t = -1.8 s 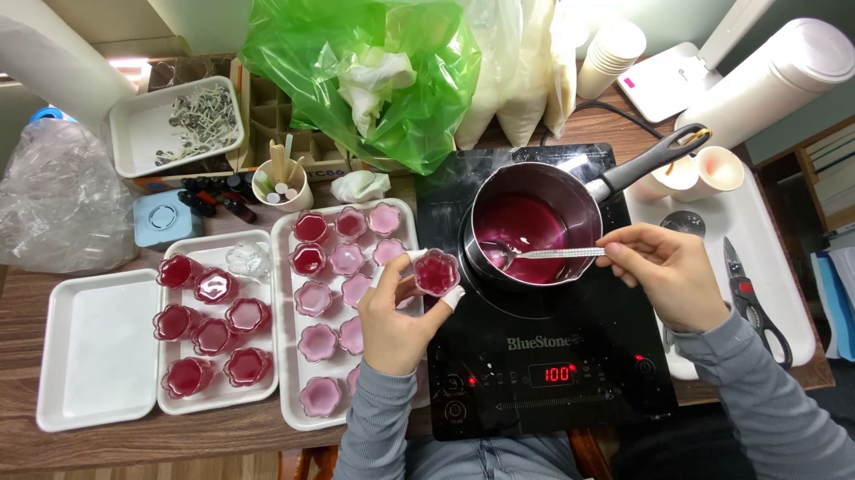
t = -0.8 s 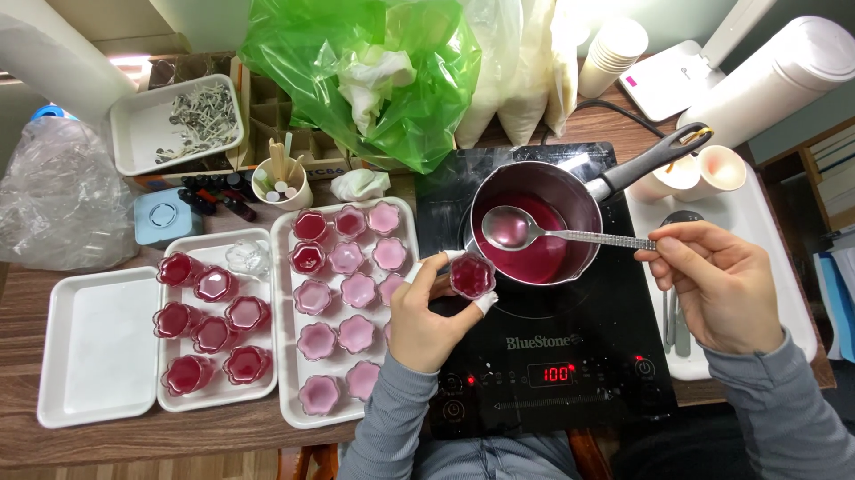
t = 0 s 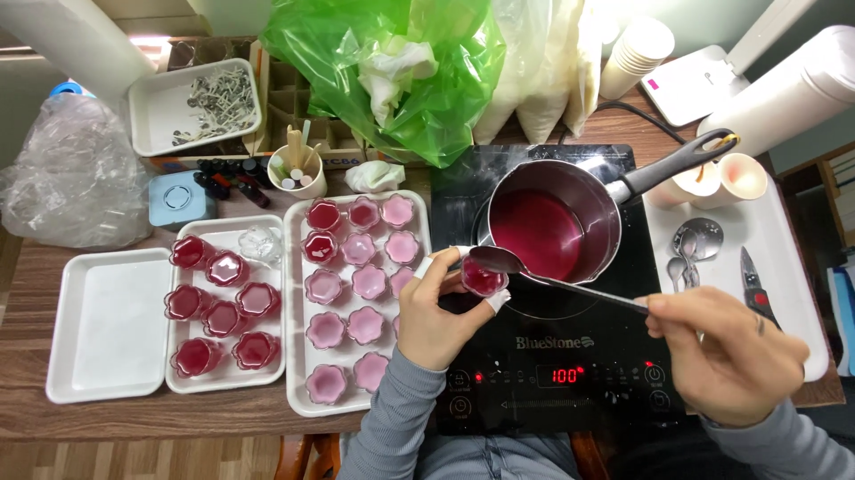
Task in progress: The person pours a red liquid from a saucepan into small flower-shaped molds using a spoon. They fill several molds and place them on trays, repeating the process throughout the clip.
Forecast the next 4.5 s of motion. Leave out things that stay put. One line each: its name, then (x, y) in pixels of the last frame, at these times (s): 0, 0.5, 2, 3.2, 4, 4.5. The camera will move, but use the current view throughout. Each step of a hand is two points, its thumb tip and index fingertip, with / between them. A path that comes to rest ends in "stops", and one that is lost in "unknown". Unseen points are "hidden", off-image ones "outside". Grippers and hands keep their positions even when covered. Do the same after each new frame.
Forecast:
metal spoon: (561, 284) (584, 228) (568, 231) (570, 263) (593, 213) (564, 247)
right hand: (661, 301)/(663, 292) (691, 238)/(681, 233) (656, 240)/(646, 232) (675, 269)/(670, 256) (686, 217)/(679, 210) (632, 241)/(624, 235)

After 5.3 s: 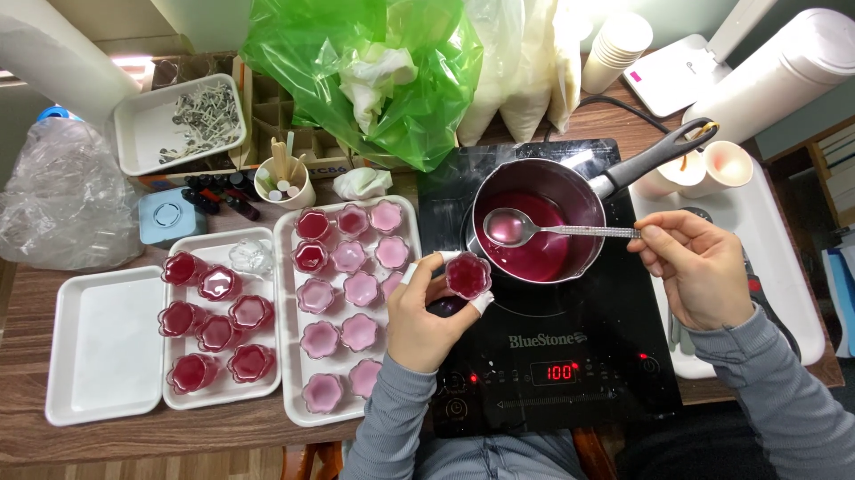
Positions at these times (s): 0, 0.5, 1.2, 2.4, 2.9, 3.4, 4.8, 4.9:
metal spoon: (561, 229) (559, 243) (550, 288) (553, 246) (566, 231) (566, 243) (581, 214) (573, 219)
right hand: (652, 230)/(643, 224) (662, 237)/(653, 228) (649, 310)/(651, 303) (629, 236)/(620, 231) (654, 230)/(647, 223) (673, 234)/(663, 228) (665, 208)/(658, 208) (647, 215)/(643, 210)

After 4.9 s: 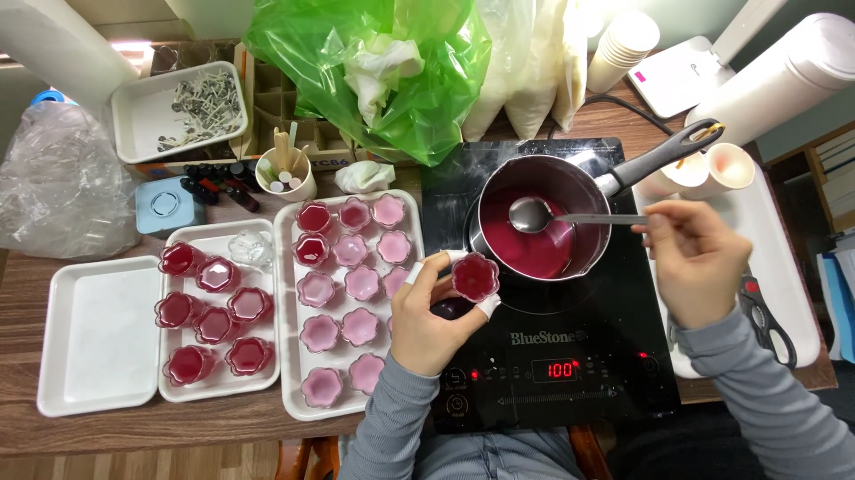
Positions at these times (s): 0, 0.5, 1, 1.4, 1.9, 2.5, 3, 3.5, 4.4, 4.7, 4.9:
metal spoon: (580, 219) (556, 241) (579, 224) (581, 242) (569, 270) (572, 275) (604, 210) (587, 241) (626, 224) (578, 258) (532, 276)
flower-shaped mold: (474, 277) (475, 277) (478, 275) (481, 275) (478, 282) (479, 282) (469, 284) (445, 295) (461, 292) (457, 294) (437, 302)
left hand: (493, 299)/(464, 257) (494, 299)/(465, 255) (497, 297)/(467, 255) (500, 297)/(471, 253) (498, 301)/(466, 254) (498, 302)/(466, 254) (489, 309)/(456, 262) (463, 319)/(431, 271) (479, 317)/(449, 271) (476, 321)/(445, 273) (456, 327)/(420, 278)
right hand: (654, 216)/(651, 211) (627, 234)/(620, 227) (671, 225)/(665, 218) (690, 234)/(681, 229) (678, 269)/(679, 264) (689, 292)/(692, 273) (709, 217)/(700, 211) (653, 254)/(651, 254) (739, 213)/(727, 217) (717, 251)/(692, 259) (662, 264)/(644, 269)

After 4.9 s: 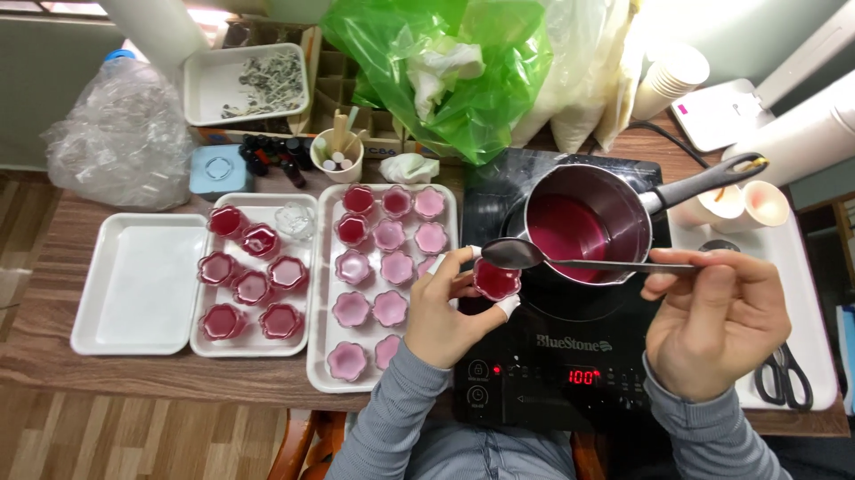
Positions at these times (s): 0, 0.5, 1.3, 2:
metal spoon: (590, 264) (464, 237) (253, 168) (253, 145)
flower-shaped mold: (496, 277) (386, 272) (239, 216) (237, 190)
left hand: (510, 302)/(483, 253) (402, 297)/(367, 247) (262, 238)/(220, 212) (252, 207)/(221, 179)
right hand: (722, 263)/(702, 268) (572, 220)/(570, 219) (326, 137)/(324, 132) (312, 114)/(312, 114)

